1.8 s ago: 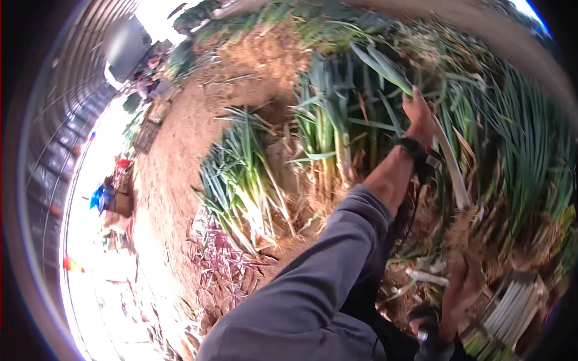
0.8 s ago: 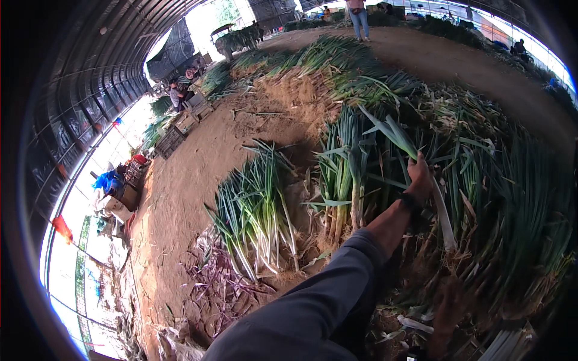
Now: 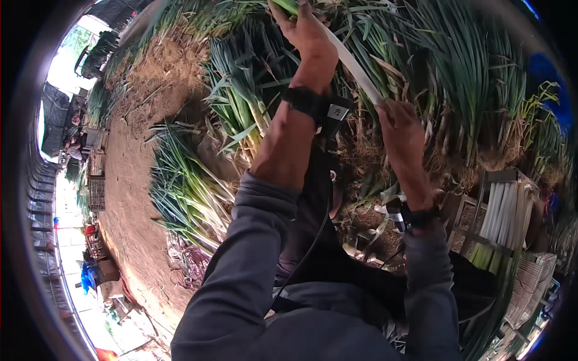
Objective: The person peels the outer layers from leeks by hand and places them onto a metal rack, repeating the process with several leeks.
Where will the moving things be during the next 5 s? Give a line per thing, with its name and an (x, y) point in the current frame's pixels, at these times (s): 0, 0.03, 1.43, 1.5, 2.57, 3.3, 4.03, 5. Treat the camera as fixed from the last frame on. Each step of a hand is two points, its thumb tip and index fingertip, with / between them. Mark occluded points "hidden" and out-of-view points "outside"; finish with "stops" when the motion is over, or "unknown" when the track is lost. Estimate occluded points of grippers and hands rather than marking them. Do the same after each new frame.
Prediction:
leek with long white stalk: (316, 23) (319, 24) (318, 31) (326, 33) (300, 40) (360, 43) (376, 54) (376, 51)
left hand: (301, 6)/(271, 1) (303, 5)/outside (303, 5)/(290, 2) (304, 4)/outside (265, 14)/(274, 14) outside outside/(375, 3) (317, 7)/(354, 9)
right hand: (384, 111)/(388, 104) (381, 110)/(385, 104) (383, 122)/(387, 114) (384, 122)/(386, 114) (371, 119)/(375, 117) (441, 172)/(441, 165) (415, 156)/(414, 150) (431, 152)/(425, 141)

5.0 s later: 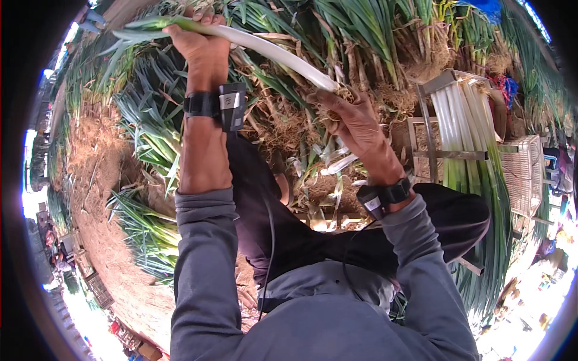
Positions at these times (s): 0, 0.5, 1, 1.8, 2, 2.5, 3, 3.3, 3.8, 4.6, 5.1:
leek with long white stalk: (226, 32) (220, 60) (244, 19) (372, 23) (360, 17) (571, 151) (506, 161) (503, 152) (490, 142) stops
leek with soiled outer skin: hidden hidden hidden hidden hidden hidden hidden hidden hidden (277, 36) (267, 28)
long green leek leaf: hidden hidden (116, 106) (226, 26) (226, 32) (321, 71) (358, 137) stops
left hand: (156, 30)/(187, 9) (187, 44)/(189, 50) (206, 14)/(214, 11) (328, 19)/(335, 21) (330, 39)/(335, 38) (338, 97)/(331, 93) (379, 94)/(371, 89) (381, 102)/(373, 98) (398, 98)/(391, 96) (217, 35)/(227, 33) (214, 31)/(227, 32)
right hand: (319, 96)/(316, 88) (352, 144)/(333, 150) (332, 114)/(331, 91) (389, 23)/(380, 21) (397, 17)/(380, 13) unknown

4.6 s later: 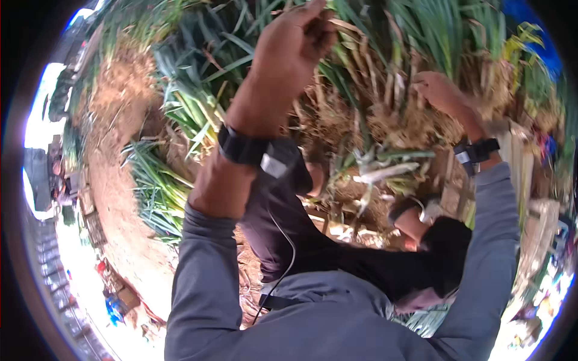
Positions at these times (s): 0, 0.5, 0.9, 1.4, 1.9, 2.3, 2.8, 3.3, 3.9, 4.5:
leek with soiled outer skin: (384, 36) (375, 22) (367, 11) (360, 27) (372, 42) (410, 62) (354, 12) (387, 29) (396, 52) (330, 12)
left hand: (315, 8)/(327, 10) (316, 3)/(330, 10) outside (360, 16)/(368, 22) (384, 16)/(387, 7) (395, 6)/(400, 7) outside outside/(379, 1) (392, 5)/outside outside
right hand: (422, 91)/(423, 84) (379, 98)/(387, 87) (396, 86)/(393, 91) (425, 150)/(423, 132) (398, 75)/(403, 54) (402, 67)/(406, 56) (400, 165)/(407, 155) (385, 62)/(398, 51) (409, 78)/(402, 70) (389, 169)/(389, 162)

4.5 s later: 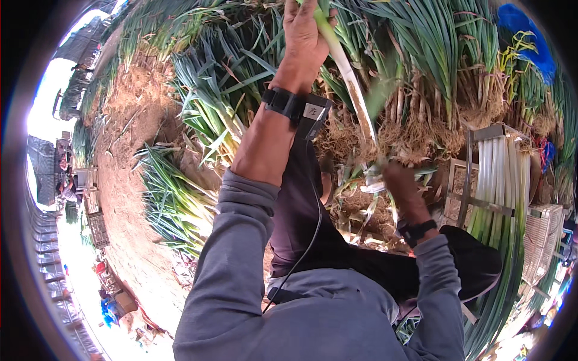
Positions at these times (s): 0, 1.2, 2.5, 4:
leek with soiled outer skin: (329, 34) (328, 34) (380, 55) (369, 43)
left hand: outside outside (378, 14)/(393, 14) (358, 10)/(371, 12)
right hand: (385, 174)/(385, 168) (392, 141)/(393, 139) (390, 51)/(391, 43) (375, 74)/(378, 67)

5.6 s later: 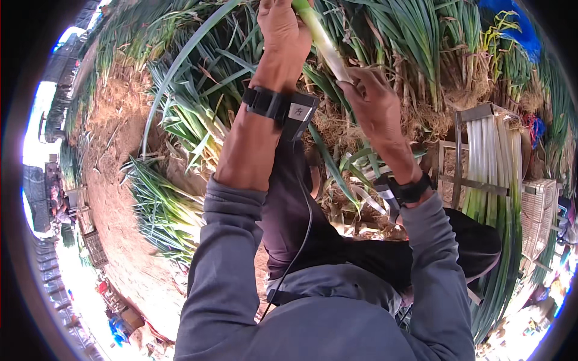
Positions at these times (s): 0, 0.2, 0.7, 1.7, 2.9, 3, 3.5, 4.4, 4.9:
leek with soiled outer skin: (311, 20) (312, 17) (308, 20) (323, 20) (278, 20) (285, 17) (247, 30) (275, 31) (248, 50)
left hand: outside outside outside outside outside outside (233, 16)/(225, 15) (242, 16)/(244, 18) (238, 37)/(246, 36)
right hand: (350, 87)/(355, 76) (345, 81)/(353, 75) (340, 87)/(348, 86) (335, 59)/(345, 53) (373, 190)/(375, 184) (375, 184)/(377, 175) (354, 120)/(356, 106) (362, 110)/(372, 91) (383, 147)/(381, 131)

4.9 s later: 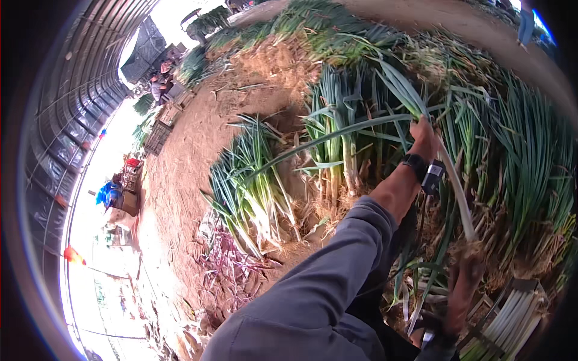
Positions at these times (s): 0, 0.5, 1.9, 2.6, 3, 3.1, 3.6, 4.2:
leek with soiled outer skin: (432, 134) (435, 124) (446, 123) (463, 123) (520, 191) (524, 206) (533, 214) (535, 211)
left hand: (426, 115)/(431, 119) (426, 100)/(432, 102) (428, 103)/(434, 106) (447, 102)/(450, 102) (512, 189)/(516, 176) (521, 193)/(523, 191) (515, 178)/(519, 181) (515, 181)/(518, 186)
right hand: (461, 268)/(469, 256) (477, 277)/(491, 263) (484, 252)/(503, 237) (478, 242)/(485, 230) (515, 210)/(521, 198) (523, 207)/(522, 198) (517, 226)/(535, 211) (522, 228)/(538, 214)

